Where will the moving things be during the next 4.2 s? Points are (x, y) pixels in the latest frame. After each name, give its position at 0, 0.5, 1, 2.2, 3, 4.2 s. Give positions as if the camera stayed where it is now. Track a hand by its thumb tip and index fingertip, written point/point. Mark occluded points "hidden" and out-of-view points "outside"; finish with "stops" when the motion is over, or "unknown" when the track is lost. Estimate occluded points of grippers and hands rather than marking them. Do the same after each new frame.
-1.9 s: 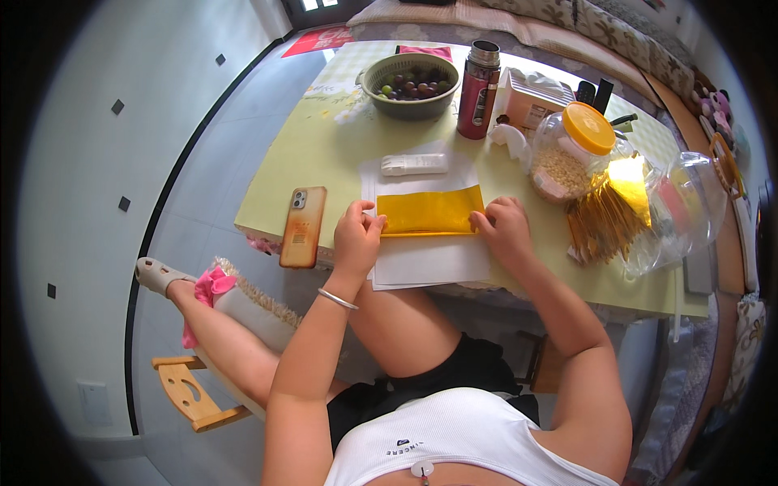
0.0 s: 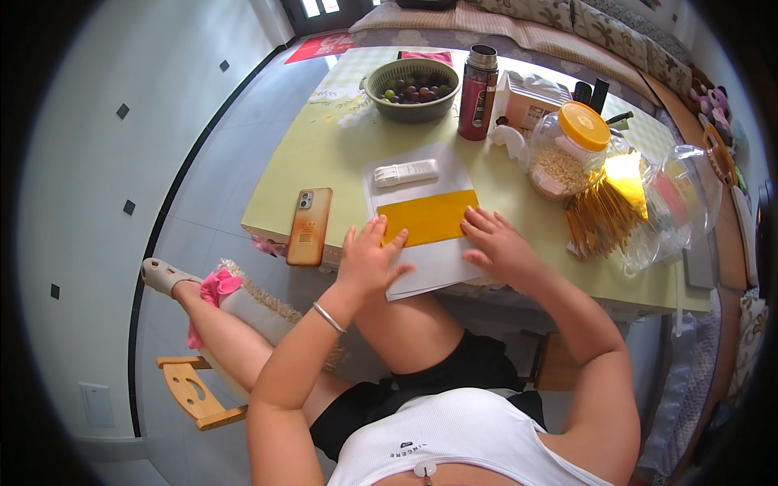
gold foil paper sheet with white back: (428, 217) (423, 225) (426, 224) (431, 232) (430, 234) (423, 254)
left hand: (408, 268)/(402, 227) (377, 220)/(376, 208) (380, 222)/(379, 227) (393, 245)/(413, 231) (409, 260)/(403, 246) (380, 243)/(396, 242)
right hand: (465, 254)/(467, 216) (468, 211)/(472, 193) (475, 203)/(475, 210) (436, 276)/(431, 231) (473, 245)/(470, 222) (460, 232)/(462, 167)

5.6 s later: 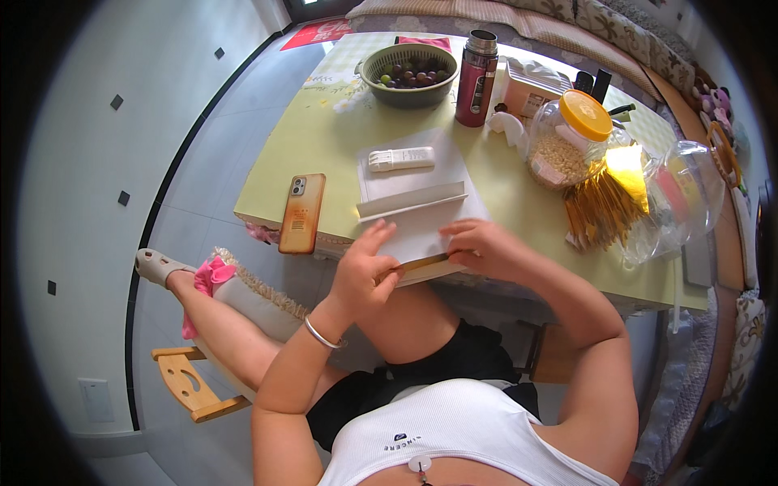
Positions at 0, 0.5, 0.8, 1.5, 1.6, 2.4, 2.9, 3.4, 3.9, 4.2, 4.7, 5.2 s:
gold foil paper sheet with white back: (417, 234) (418, 222) (417, 215) (415, 211) (415, 210) (414, 212) (411, 207) (411, 202) (407, 204) (410, 203) (409, 212) (416, 221)
left hand: (396, 274)/(397, 266) (390, 233)/(385, 232) (385, 208)/(373, 205) (439, 261)/(421, 212) (439, 263)/(427, 214) (399, 257)/(370, 201) (431, 240)/(426, 235) (424, 225)/(416, 230) (423, 224)/(415, 231) (423, 223)/(415, 231) (381, 244)/(386, 233) (395, 249)/(394, 244)
right hand: (452, 263)/(452, 256) (452, 213)/(456, 212) (452, 208)/(461, 205) (454, 205)/(461, 200) (456, 204)/(461, 191) (458, 248)/(455, 219) (459, 237)/(458, 224) (446, 207)/(451, 193) (435, 258)/(427, 213) (432, 265)/(429, 210) (443, 272)/(420, 233) (461, 249)/(437, 232)

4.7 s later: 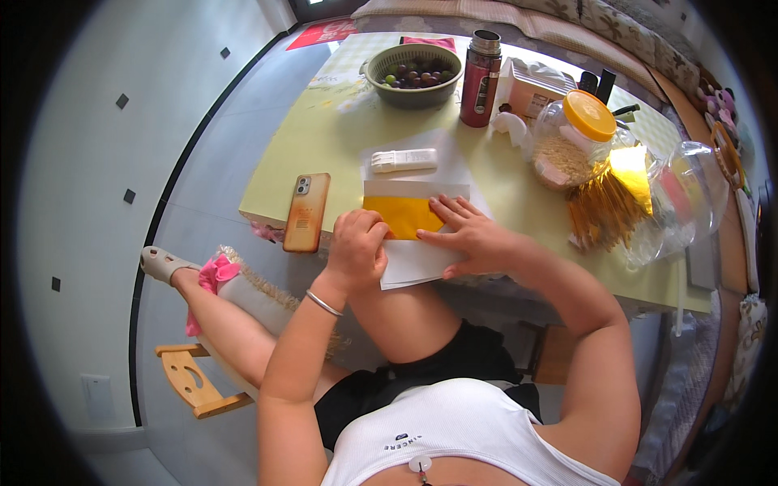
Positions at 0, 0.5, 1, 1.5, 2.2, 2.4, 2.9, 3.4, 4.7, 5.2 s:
gold foil paper sheet with white back: (410, 213) (417, 222) (422, 210) (412, 219) (409, 224) (408, 220) (421, 222) (429, 223) (427, 227) (421, 229)
left hand: (383, 244)/(387, 233) (396, 250)/(395, 245) (405, 236)/(400, 214) (389, 234)/(374, 208) (377, 240)/(364, 218) (394, 250)/(399, 232) (405, 227)/(395, 213) (411, 226)/(409, 215) (433, 263)/(412, 217) (439, 284)/(425, 224)
right hand: (444, 272)/(421, 234) (462, 250)/(438, 232) (434, 240)/(437, 232) (426, 240)/(435, 238) (425, 239)/(407, 225) (423, 239)/(406, 224) (434, 210)/(407, 184) (442, 208)/(420, 195) (440, 225)/(431, 196) (443, 236)/(426, 206)

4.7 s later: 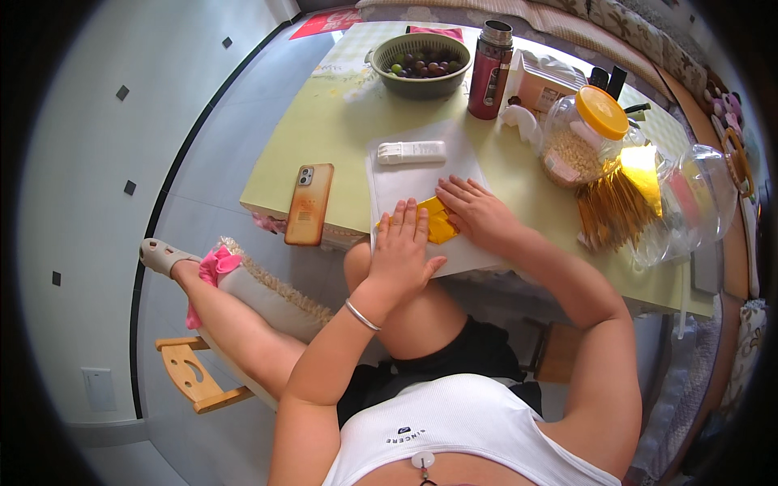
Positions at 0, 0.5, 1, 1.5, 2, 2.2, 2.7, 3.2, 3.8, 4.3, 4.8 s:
gold foil paper sheet with white back: (435, 220) (430, 222) (433, 221) (413, 187) (393, 195) (385, 214) (374, 255) (369, 287) (349, 314) (356, 315) (356, 316)
left hand: (441, 257)/(421, 209) (446, 279)/(434, 217) (405, 238)/(409, 209) (373, 213)/(365, 207) (346, 228)/(344, 226) (333, 239)/(335, 239) (328, 278)/(330, 271) (327, 309)/(327, 303) (325, 334)/(328, 329) (335, 334)/(336, 330) (335, 337)/(337, 333)
right hand: (449, 218)/(440, 189) (452, 230)/(435, 199) (460, 243)/(446, 194) (453, 188)/(459, 178) (436, 196)/(443, 193) (436, 210)/(436, 208) (424, 245)/(420, 245) (420, 278)/(415, 274) (387, 310)/(386, 311) (391, 307)/(392, 307) (392, 303)/(395, 304)

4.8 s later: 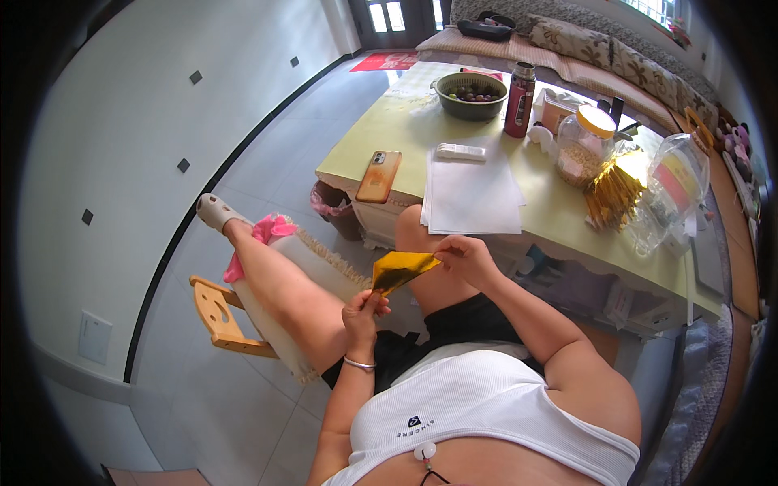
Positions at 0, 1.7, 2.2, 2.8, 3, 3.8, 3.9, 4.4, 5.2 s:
gold foil paper sheet with white back: (473, 196) (473, 196) (473, 196) (471, 190) (472, 190) (474, 178) (473, 173) stops
left hand: (375, 294)/(378, 291) (398, 304)/(403, 302) (393, 299)/(397, 296) (385, 289)/(389, 286) (387, 261)/(392, 258) (433, 194)/(430, 194) (435, 191)/(430, 191) (434, 191)/(427, 181) (455, 207)/(463, 190)
right hand: (435, 255)/(438, 257) (630, 139)/(634, 137) (605, 141)/(606, 142) (485, 232)/(486, 227) (489, 228)/(489, 227) (504, 199)/(508, 199) (504, 194)/(510, 196) (499, 194)/(509, 197) (499, 193)/(511, 180)

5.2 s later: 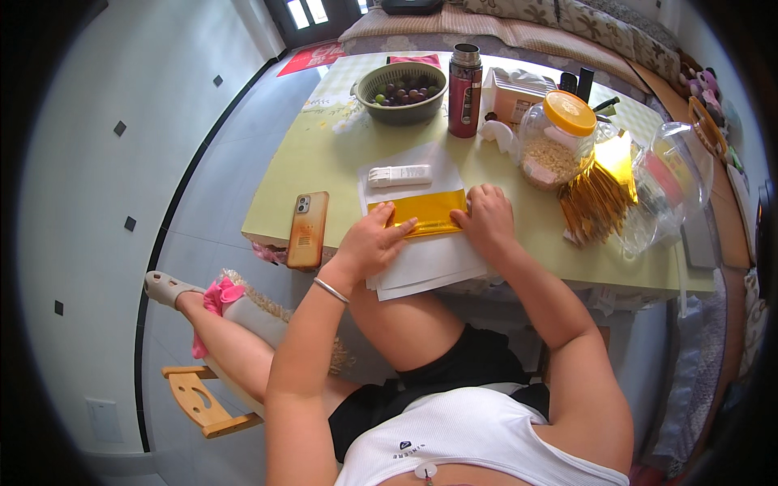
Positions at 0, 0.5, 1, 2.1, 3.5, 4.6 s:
left hand: (405, 246)/(411, 221) (399, 267)/(384, 227) (375, 217)/(368, 204) (376, 222)/(374, 227) (400, 242)/(419, 228) (390, 242)/(389, 238)
right hand: (456, 214)/(469, 193) (447, 263)/(451, 219) (460, 213)/(462, 191) (468, 202)/(468, 205) (427, 267)/(429, 221) (461, 235)/(458, 228)

